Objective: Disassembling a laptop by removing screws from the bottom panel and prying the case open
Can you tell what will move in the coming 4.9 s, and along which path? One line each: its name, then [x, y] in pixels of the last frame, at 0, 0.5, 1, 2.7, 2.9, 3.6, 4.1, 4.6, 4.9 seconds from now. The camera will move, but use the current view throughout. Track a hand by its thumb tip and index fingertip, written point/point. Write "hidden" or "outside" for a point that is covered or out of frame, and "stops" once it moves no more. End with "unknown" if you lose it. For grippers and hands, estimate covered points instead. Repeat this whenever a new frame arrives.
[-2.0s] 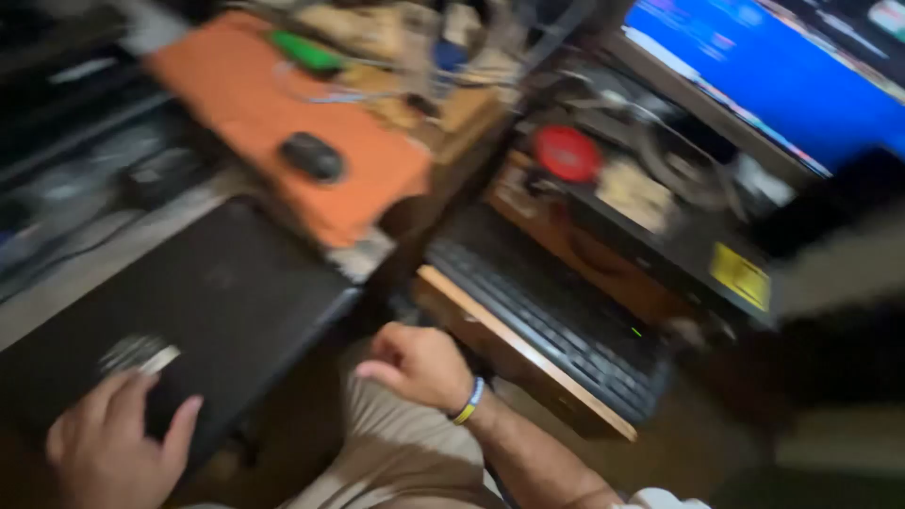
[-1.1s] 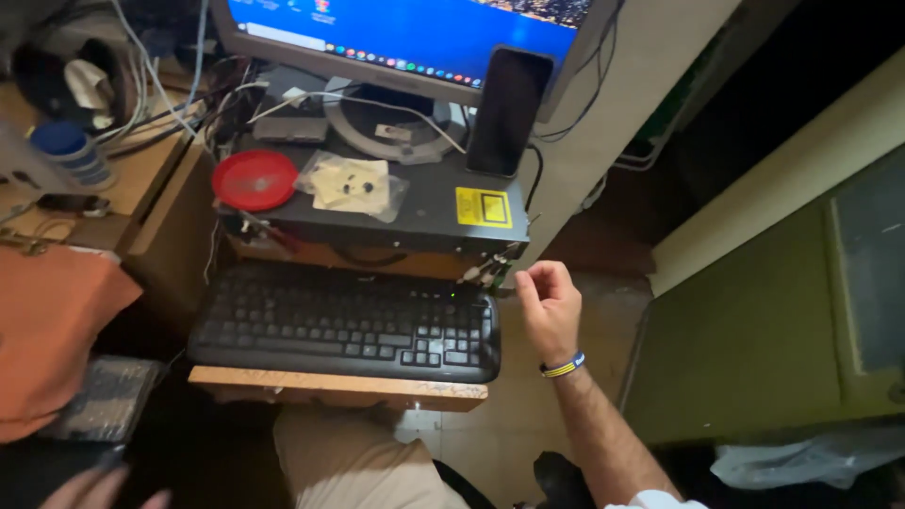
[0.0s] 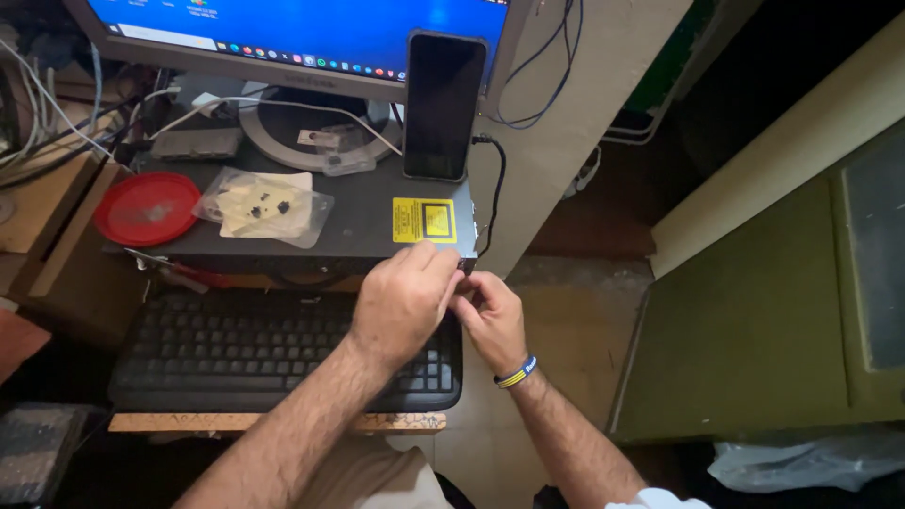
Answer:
green and black screwdriver: [468, 287] [465, 294] [486, 328] outside outside hidden hidden hidden hidden
left hand: [458, 271]/[453, 264] [459, 273]/[452, 266] [458, 290]/[443, 286] outside outside unknown
right hand: [451, 294]/[457, 286] [461, 298]/[461, 287] [485, 330]/[487, 323] outside outside outside outside outside outside

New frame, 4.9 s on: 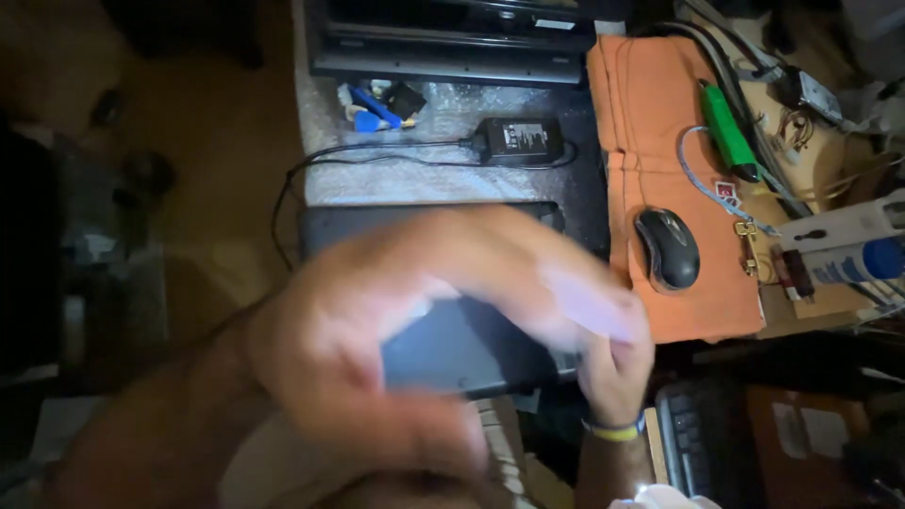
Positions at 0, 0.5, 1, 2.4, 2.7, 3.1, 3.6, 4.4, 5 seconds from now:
green and black screwdriver: hidden [503, 216] [495, 212] [474, 206] [475, 209] [477, 220] [474, 215] stops
left hand: [479, 315]/[517, 259] [407, 279]/[416, 240] [402, 275]/[411, 241] [472, 228]/[460, 220] [476, 228]/[461, 220] [476, 237]/[462, 224] [479, 231]/[463, 221] [477, 235]/[463, 219] [485, 237]/[469, 220]
right hand: [585, 305]/[580, 297] [522, 211]/[527, 207] [507, 208]/[513, 200] [468, 210]/[499, 197] [474, 212]/[496, 198] [479, 226]/[476, 202] [468, 223]/[479, 198] [467, 224]/[478, 201] [464, 219]/[480, 206]

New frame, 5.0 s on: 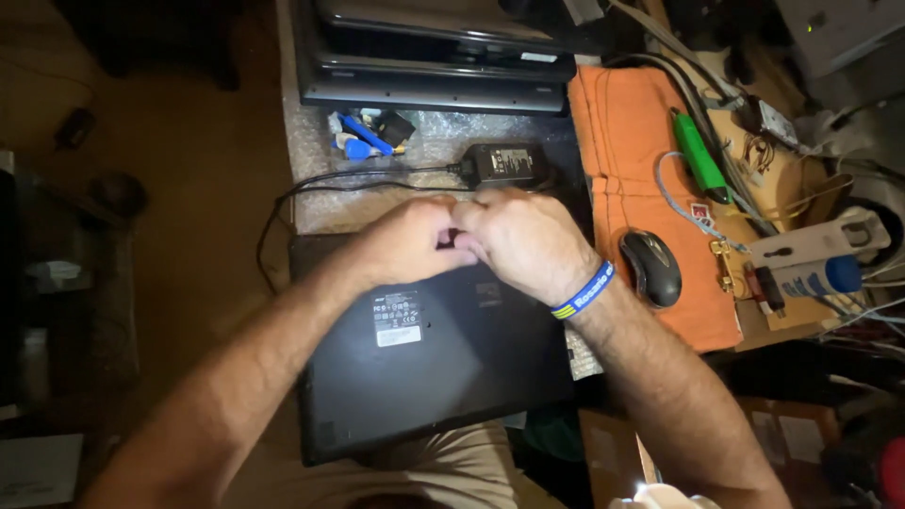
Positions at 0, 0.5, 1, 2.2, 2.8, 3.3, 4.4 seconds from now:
green and black screwdriver: [461, 238] [468, 238] [475, 239] [534, 288] [513, 334] [530, 345] [548, 315]
left hand: [476, 260]/[460, 245] [424, 239]/[437, 223] [416, 234]/[425, 217] [436, 166]/[431, 173] [588, 168]/[586, 168] [619, 158]/[612, 161] [268, 269]/[266, 241]
right hand: [456, 244]/[470, 231] [460, 252]/[469, 226] [472, 245]/[482, 229] [536, 294]/[543, 276] [518, 339]/[521, 332] [535, 349]/[538, 342] [558, 322]/[569, 310]

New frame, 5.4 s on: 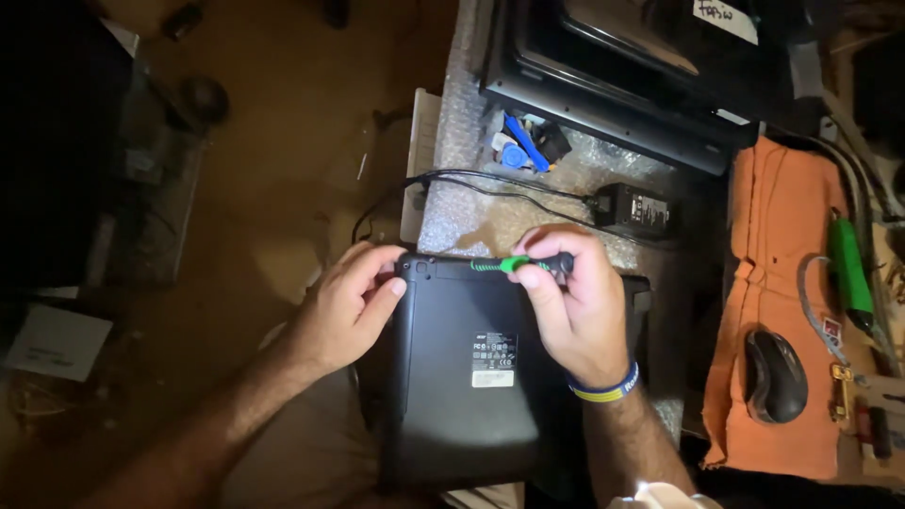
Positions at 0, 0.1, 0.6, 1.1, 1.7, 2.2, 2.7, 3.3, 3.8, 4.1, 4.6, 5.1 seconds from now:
green and black screwdriver: [511, 264] [505, 258] [486, 250] [475, 250] [475, 249] [469, 249] [469, 252] [479, 250] [512, 257] [494, 252] [484, 252] [453, 254]
left hand: [398, 280]/[404, 251] [398, 280]/[403, 252] [399, 280]/[404, 252] [400, 280]/[404, 253] [401, 281]/[403, 254] [448, 258]/[455, 250] [440, 254]/[457, 248] [410, 287]/[412, 259] [414, 292]/[415, 257] [411, 296]/[412, 260] [412, 292]/[412, 258] [414, 244]/[431, 230]
right hand: [527, 264]/[538, 251] [520, 255]/[531, 242] [493, 247]/[506, 230] [473, 250]/[489, 230] [470, 248]/[486, 228] [454, 261]/[477, 234] [466, 265]/[469, 244] [470, 266]/[489, 241] [510, 272]/[526, 246] [491, 268]/[507, 239] [480, 270]/[494, 242] [448, 275]/[488, 259]

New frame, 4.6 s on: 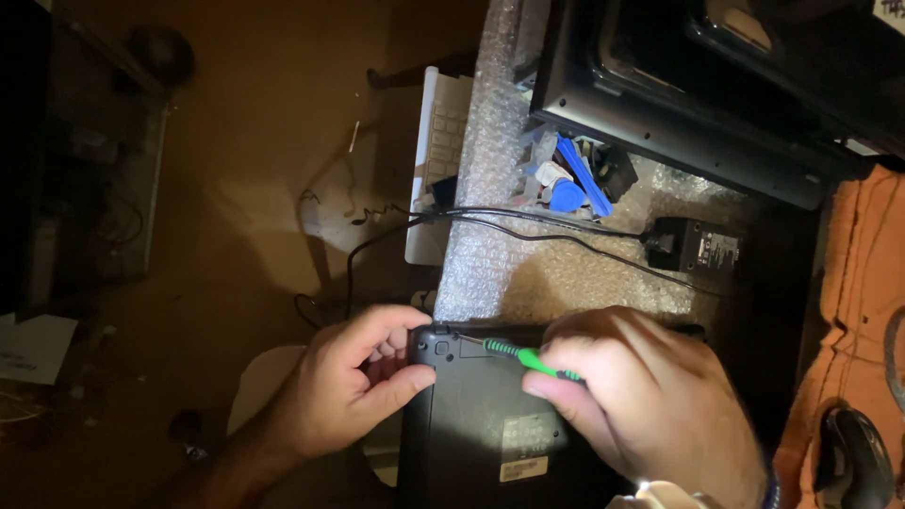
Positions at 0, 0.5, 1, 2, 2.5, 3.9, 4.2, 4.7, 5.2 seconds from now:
green and black screwdriver: [533, 359] [491, 360] [486, 354] [492, 355] [479, 348] [500, 367] [505, 364] [509, 368] [510, 370]
black laptop with white label on its underside: [537, 438] [535, 463] [537, 486] [551, 492] [555, 502] [552, 479] stops
left hand: [428, 374]/[427, 328] [436, 340]/[459, 318] [505, 369]/[482, 355] [492, 366]/[487, 335] [497, 375]/[505, 334] [431, 347]/[470, 331] stops
right hand: [528, 384]/[549, 348] [484, 395]/[538, 368] [512, 381]/[503, 385] [493, 398]/[527, 356] [512, 386]/[488, 336] [523, 384]/[539, 374] [555, 391]/[514, 377] [552, 381]/[524, 373] [553, 387]/[529, 376]

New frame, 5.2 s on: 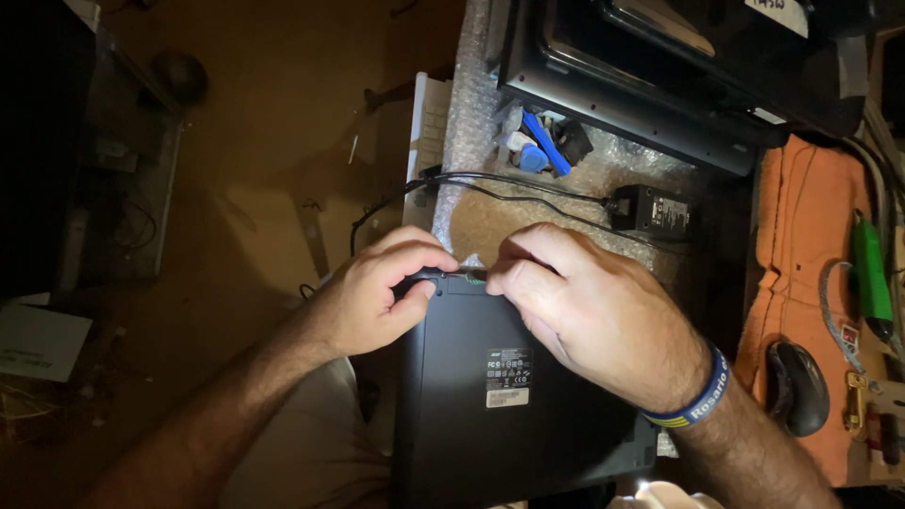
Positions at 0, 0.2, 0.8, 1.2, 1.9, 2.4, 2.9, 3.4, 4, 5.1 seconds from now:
green and black screwdriver: [482, 277] [483, 277] [502, 274] [485, 275] [474, 283] [472, 281] [490, 283] [516, 293] [657, 405] [697, 438]
left hand: [424, 282]/[455, 268] [424, 283]/[455, 269] [424, 280]/[456, 269] [424, 282]/[454, 270] [420, 284]/[446, 267] [423, 284]/[447, 268] [438, 289]/[452, 265] [460, 284]/[464, 278] [621, 276]/[627, 281] [757, 246]/[766, 254]
right hand: [517, 289]/[497, 281] [519, 287]/[497, 277] [513, 283]/[509, 264] [509, 287]/[500, 268] [477, 290]/[495, 278] [491, 285]/[496, 283] [503, 291]/[512, 278] [527, 304]/[532, 286] [666, 412]/[661, 400] [714, 445]/[697, 434]

